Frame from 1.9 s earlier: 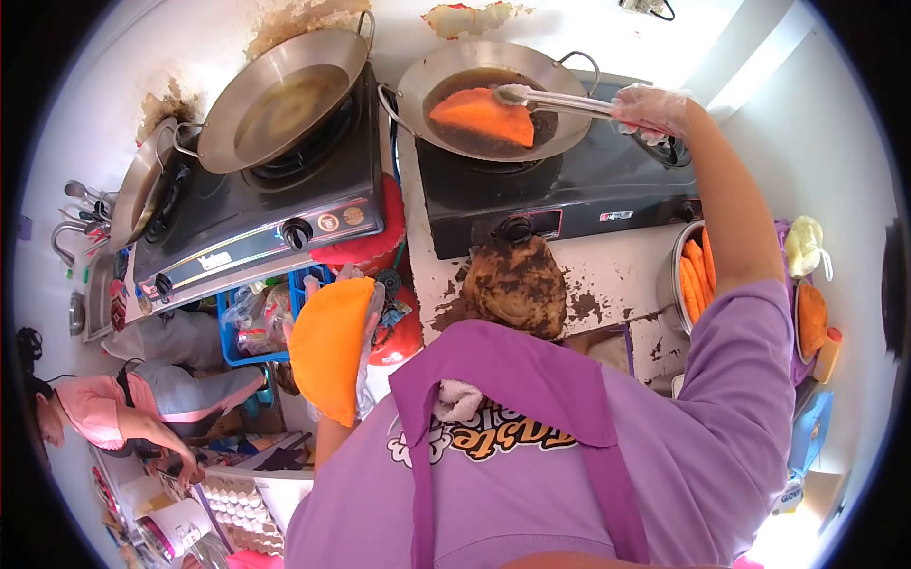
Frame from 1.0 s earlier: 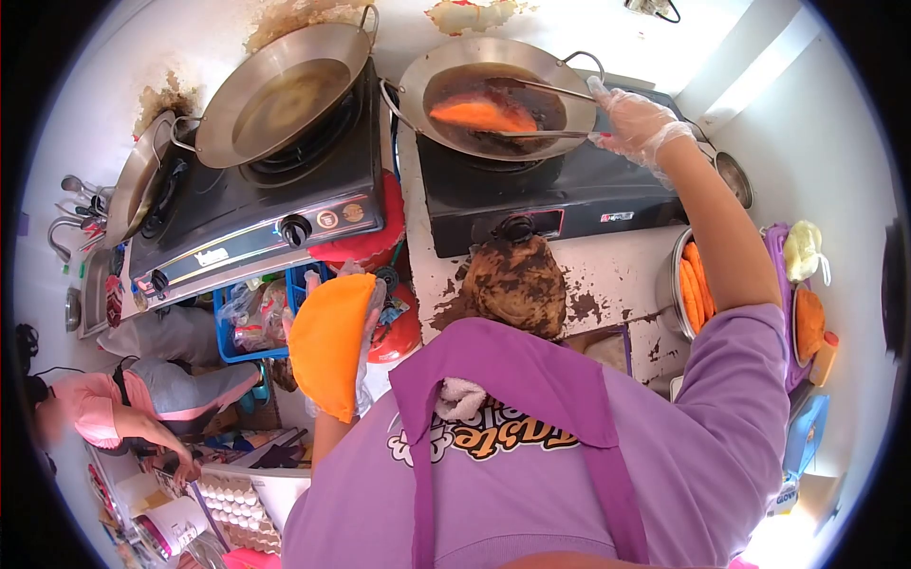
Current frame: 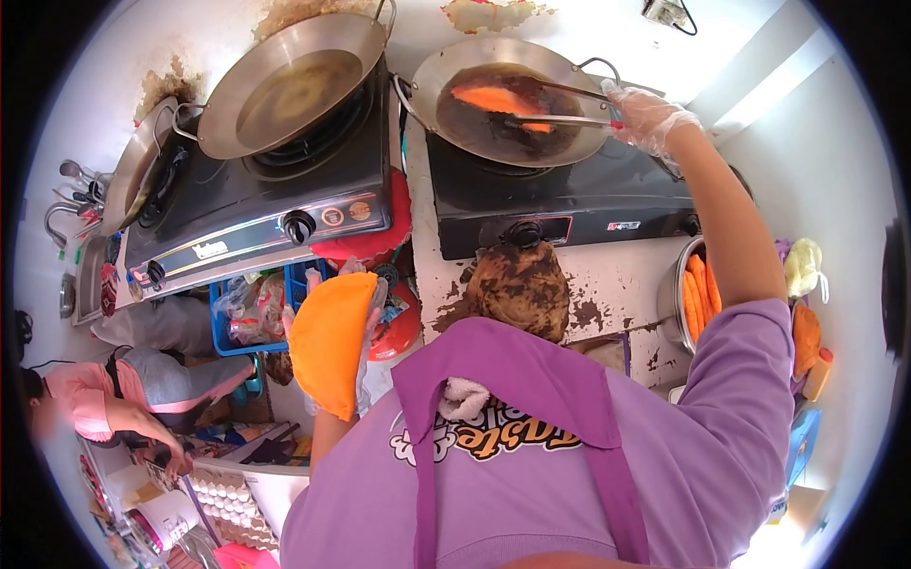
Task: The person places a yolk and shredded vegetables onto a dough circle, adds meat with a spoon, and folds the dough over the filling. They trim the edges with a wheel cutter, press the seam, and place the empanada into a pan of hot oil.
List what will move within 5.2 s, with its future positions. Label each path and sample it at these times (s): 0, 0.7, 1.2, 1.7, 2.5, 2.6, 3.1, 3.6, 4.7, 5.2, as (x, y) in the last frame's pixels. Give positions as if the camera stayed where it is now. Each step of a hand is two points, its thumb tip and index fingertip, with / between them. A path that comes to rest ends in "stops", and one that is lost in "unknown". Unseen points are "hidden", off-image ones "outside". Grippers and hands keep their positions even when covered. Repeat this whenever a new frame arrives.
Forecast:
metal tongs with red grips: (581, 108) (605, 102) (603, 98) (596, 102) hidden hidden hidden hidden (732, 387) (732, 387)
orange empanada: (331, 342) (330, 344) (329, 345) (329, 342) (328, 346) (327, 346) (338, 338) (384, 323) (506, 266) (530, 261)
right hand: (617, 129)/(617, 99) (643, 119)/(651, 126) (641, 115)/(645, 118) (651, 129)/(656, 123) (622, 182)/(622, 147) (630, 178)/(631, 144) (657, 217)/(657, 222) (747, 356)/(746, 352) (606, 251)/(562, 236) (579, 208)/(517, 199)

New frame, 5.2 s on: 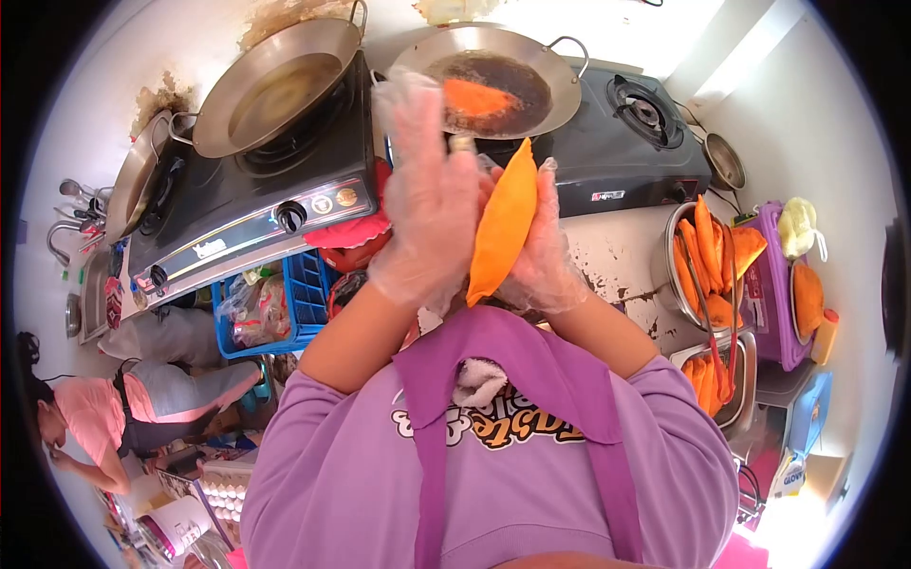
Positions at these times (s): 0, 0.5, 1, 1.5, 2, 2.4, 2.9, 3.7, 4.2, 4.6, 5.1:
orange empanada: (504, 220) (585, 54) (516, 37) (493, 58) (491, 69) (491, 69) (491, 69) hidden hidden hidden hidden
yellow butter block: hidden hidden hidden hidden hidden hidden hidden (333, 563) (333, 563) (323, 551) (314, 538)
pink wheel cutter with metal handle: hidden hidden hidden hidden hidden hidden hidden outside outside outside (293, 549)
left hand: (454, 151)/(425, 95) (410, 298)/(413, 267) (395, 297)/(394, 265) (400, 298)/(396, 263) (400, 298)/(395, 264) (404, 297)/(401, 265) (381, 283)/(355, 273) (371, 552)/(361, 553) outside outside outside
right hand: (548, 167)/(486, 164) (621, 27)/(594, 24) (508, 19)/(511, 16) (469, 54)/(468, 47) (468, 19)/outside outside (366, 255)/(313, 302) outside outside (329, 555)/(307, 549) (316, 556)/(303, 560)

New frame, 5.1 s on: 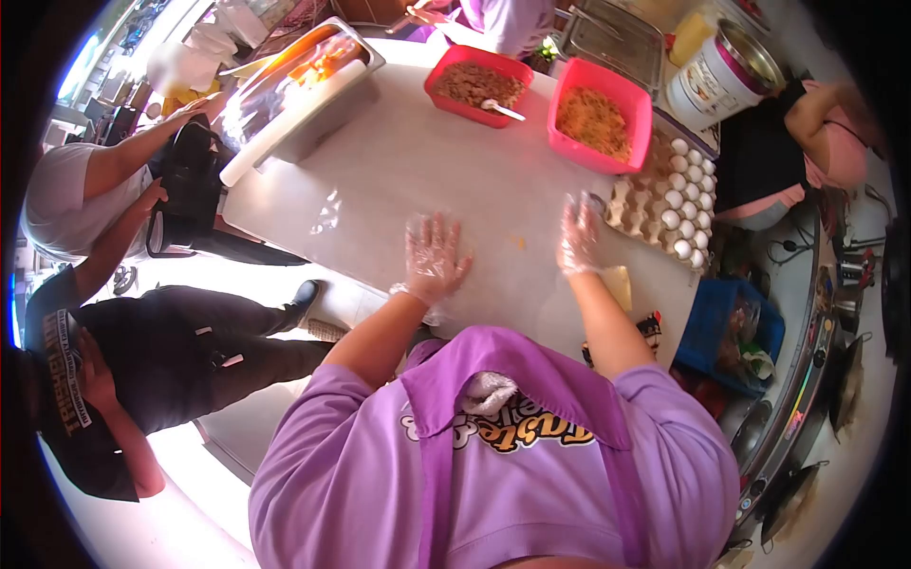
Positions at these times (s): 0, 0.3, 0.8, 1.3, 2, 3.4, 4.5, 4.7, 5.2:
pink wheel cutter with metal handle: (595, 208) (590, 231) (590, 231) (590, 231) (590, 231) hidden hidden hidden hidden
small piece of orange dough: hidden hidden hidden (313, 65) (401, 176) (417, 186) stops
white rolling pin with clear plastic sheet: (292, 121) (292, 121) (292, 121) (292, 121) (289, 94) (246, 115) (224, 142) stops
large lump of orange dough: hidden hidden hidden hidden hidden hidden (300, 102) (305, 101) (267, 79)
left hand: (467, 255)/(450, 219) (456, 235)/(441, 208) (333, 74)/(311, 40) (330, 71)/(329, 71) (318, 64)/(332, 53) (221, 155)/(221, 147) (210, 170)/(212, 161) stops
right hand: (564, 225)/(568, 196) (492, 224)/(500, 198) (482, 231)/(491, 207) (484, 231)/(493, 206) (408, 162)/(408, 162) (312, 64)/(303, 58) (313, 114)/(305, 107) (305, 104)/(305, 103) (258, 79)/(261, 76)

